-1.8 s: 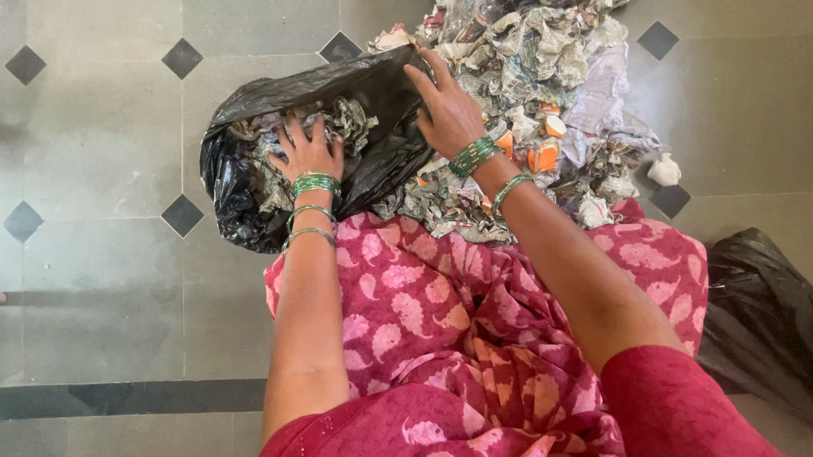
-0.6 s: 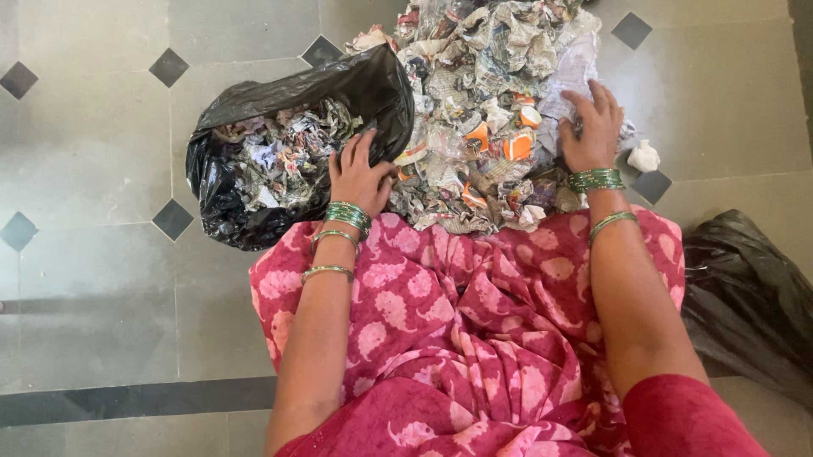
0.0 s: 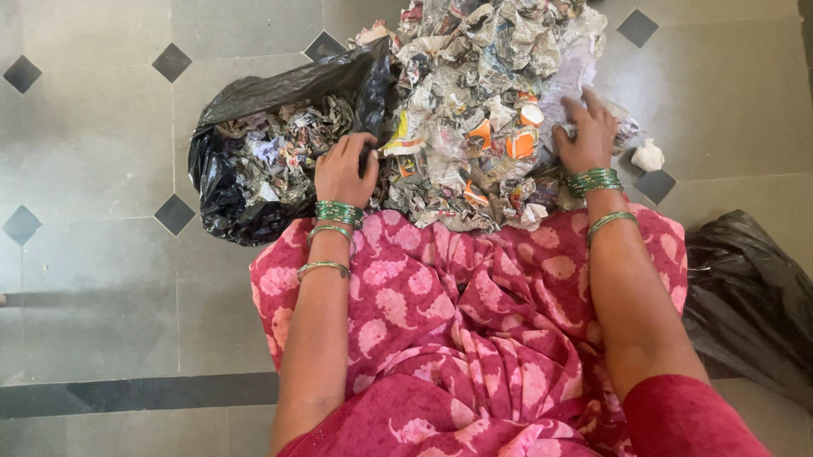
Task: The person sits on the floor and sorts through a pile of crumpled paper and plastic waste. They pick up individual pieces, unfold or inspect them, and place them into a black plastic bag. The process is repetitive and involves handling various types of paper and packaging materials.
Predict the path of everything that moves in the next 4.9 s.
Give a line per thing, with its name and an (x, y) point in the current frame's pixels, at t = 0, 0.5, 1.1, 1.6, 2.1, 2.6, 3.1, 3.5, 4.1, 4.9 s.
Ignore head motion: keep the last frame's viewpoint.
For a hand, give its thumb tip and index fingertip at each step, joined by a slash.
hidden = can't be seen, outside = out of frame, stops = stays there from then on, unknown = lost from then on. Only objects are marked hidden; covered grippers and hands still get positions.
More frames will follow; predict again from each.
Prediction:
crumpled white paper sheet: (569, 79) (595, 66) (447, 162) (452, 175) (454, 168) (458, 164) (472, 177) (457, 194) (455, 208) (450, 154)
left hand: (373, 154)/(370, 143) (387, 161)/(377, 120) (460, 193)/(427, 157) (437, 177)/(448, 182) (454, 190)/(436, 166) (420, 170)/(431, 158) (439, 194)/(447, 170) (422, 171)/(434, 166) (460, 196)/(466, 178) (396, 158)/(384, 141)
right hand: (558, 130)/(566, 100) (591, 118)/(603, 90) (480, 199)/(469, 183) (467, 204)/(478, 162) (475, 201)/(475, 171) (500, 173)/(516, 144) (498, 178)/(515, 151) (493, 192)/(490, 163) (488, 189)/(487, 188) (537, 166)/(532, 160)

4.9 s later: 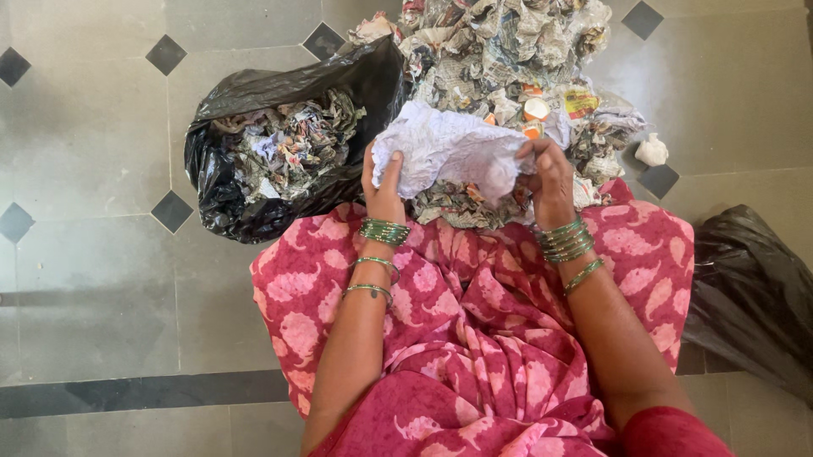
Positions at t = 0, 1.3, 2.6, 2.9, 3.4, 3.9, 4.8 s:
crumpled white paper sheet: (450, 151) (463, 166) (485, 153) (472, 175) (476, 190) (472, 180) (449, 216)
left hand: (394, 157)/(382, 139) (418, 166)/(410, 130) (492, 234)/(497, 196) (464, 193)/(414, 146) (458, 196)/(462, 177) (467, 200)/(460, 174) (450, 205)/(464, 201)
right hand: (534, 164)/(530, 157) (515, 163)/(523, 134) (474, 212)/(479, 184) (508, 199)/(498, 167) (502, 197)/(487, 185) (494, 204)/(486, 179) (444, 230)/(435, 188)

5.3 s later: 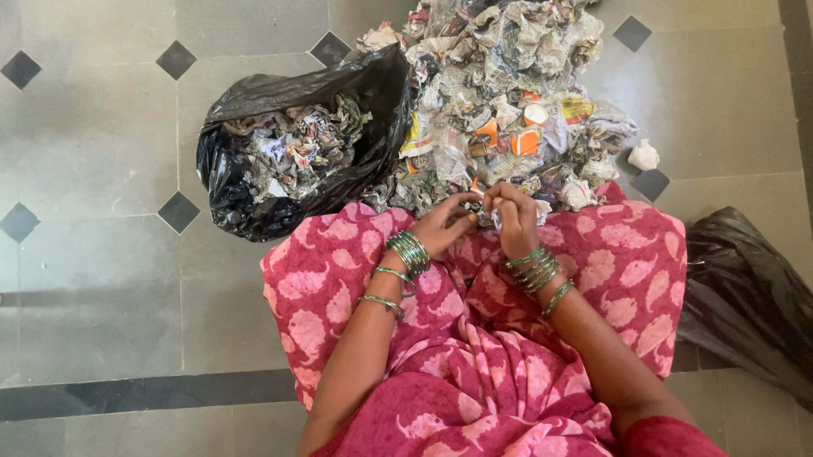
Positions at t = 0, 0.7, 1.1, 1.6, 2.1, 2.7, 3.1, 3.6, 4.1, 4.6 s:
black plastic bag with paper scraps: (302, 142) (302, 142) (302, 142) (296, 152) (303, 149) (305, 156) (305, 156) (305, 156) (296, 159) (293, 156)
crumpled white paper sheet: (497, 216) (457, 211) (431, 208) (352, 135) (352, 164) stops
left hand: (475, 221)/(477, 197) (400, 200)/(402, 182) (334, 207)/(320, 186) (359, 217)/(347, 217) (366, 216)/(353, 217) (329, 201)/(334, 218) (334, 210)/(345, 215) (327, 203)/(337, 194) (306, 116)/(293, 87) (384, 147)/(350, 99)
right hand: (501, 200)/(489, 209) (479, 201)/(475, 224) (438, 178)/(425, 190) (379, 116)/(383, 99) (428, 194)/(409, 188) (505, 220)/(482, 216) (551, 229)/(523, 219) (444, 256)/(436, 246) (443, 272)/(433, 263) (437, 273)/(428, 266)

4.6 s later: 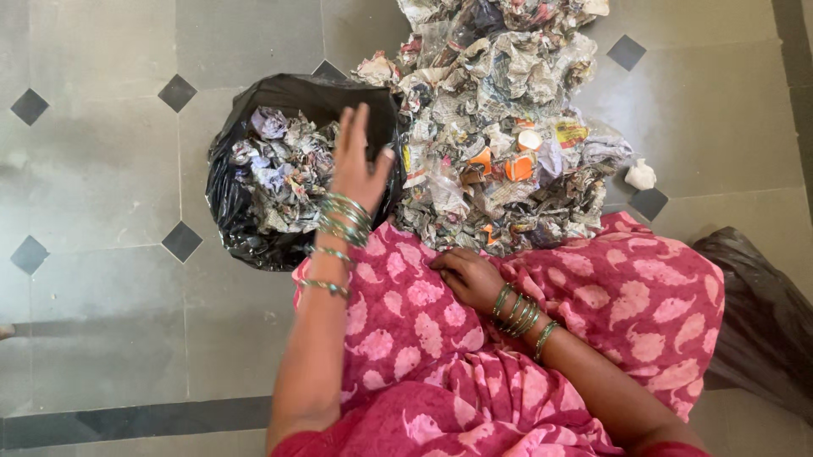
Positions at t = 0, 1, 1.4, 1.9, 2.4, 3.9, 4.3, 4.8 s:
newspaper piece with yellow and blue print: (531, 76) (524, 79) (472, 148) (469, 175) (503, 189) (497, 189) (487, 179) (482, 178)
left hand: (391, 152)/(358, 107) (453, 185)/(454, 172) (445, 180)/(464, 174) (449, 179)/(449, 186) (476, 191)/(474, 171) (459, 170)/(445, 147) (450, 170)/(440, 144) (430, 158)/(423, 141)
right hand: (444, 275)/(435, 267) (528, 104)/(548, 71) (504, 186)/(506, 171) (492, 199)/(500, 169) (550, 161)/(549, 171) (532, 167)/(537, 160) (537, 162)/(538, 153) (520, 191)/(530, 140)

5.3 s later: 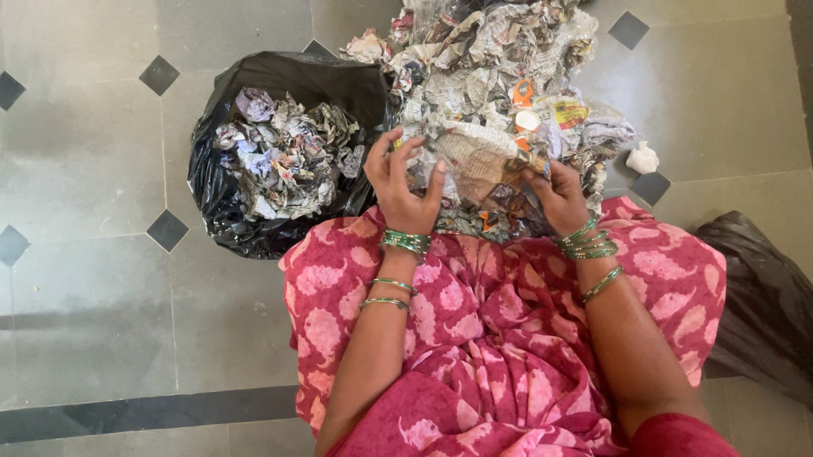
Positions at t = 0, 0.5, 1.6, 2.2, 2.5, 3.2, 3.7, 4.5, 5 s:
newspaper piece with yellow and blue print: (480, 161) (502, 190) (495, 211) (461, 198) (475, 189) (471, 182) (479, 191) (484, 195) (505, 197)
left hand: (439, 164)/(419, 143) (505, 224)/(492, 158) (468, 203)/(496, 193) (458, 187)/(460, 168) (457, 184)/(475, 167) (471, 188)/(469, 157) (478, 195)/(483, 169) (481, 194)/(477, 152) (485, 192)/(492, 175)
right hand: (526, 176)/(518, 172) (500, 209)/(493, 207) (498, 208)/(501, 176) (467, 229)/(468, 192) (488, 204)/(484, 180) (478, 212)/(479, 177) (491, 198)/(478, 176) (489, 187)/(481, 171) (510, 182)/(507, 197)

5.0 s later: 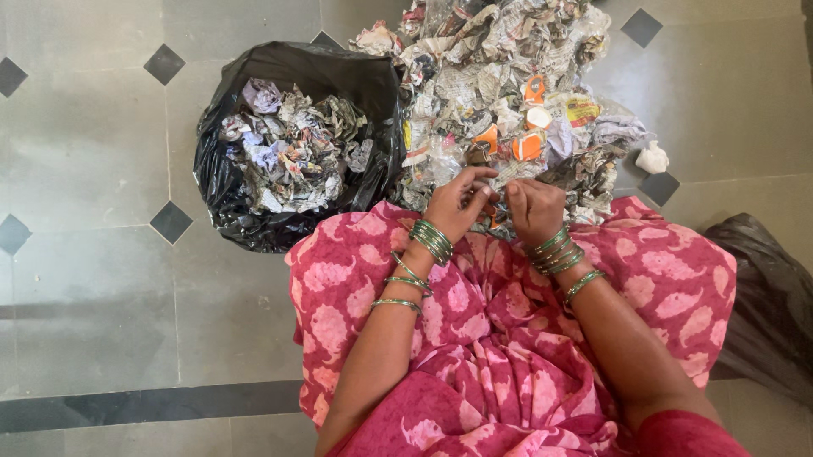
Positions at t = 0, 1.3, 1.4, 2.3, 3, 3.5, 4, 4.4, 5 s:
black plastic bag with paper scraps: (300, 146) (300, 146) (300, 146) (302, 142) (304, 143) (294, 159) (272, 165) (269, 177) (269, 146)
newspaper piece with yellow and blue print: (511, 194) (362, 131) (331, 125) (331, 125) (331, 125) (331, 125) (331, 125) (331, 125) hidden
left hand: (488, 189)/(495, 173) (317, 183)/(305, 168) (311, 202)/(288, 182) (253, 223)/(243, 211) (198, 175)/(204, 176) (174, 184)/(185, 190) (172, 189)/(147, 167) (193, 219)/(124, 188) (300, 219)/(313, 192)
right hand: (514, 180)/(510, 194) (391, 122)/(405, 90) (386, 127)/(402, 96) (385, 191)/(384, 193) (386, 203)/(384, 203) (387, 197)/(385, 200) (383, 192)/(376, 188) (364, 123)/(370, 114) (354, 80)/(353, 22)

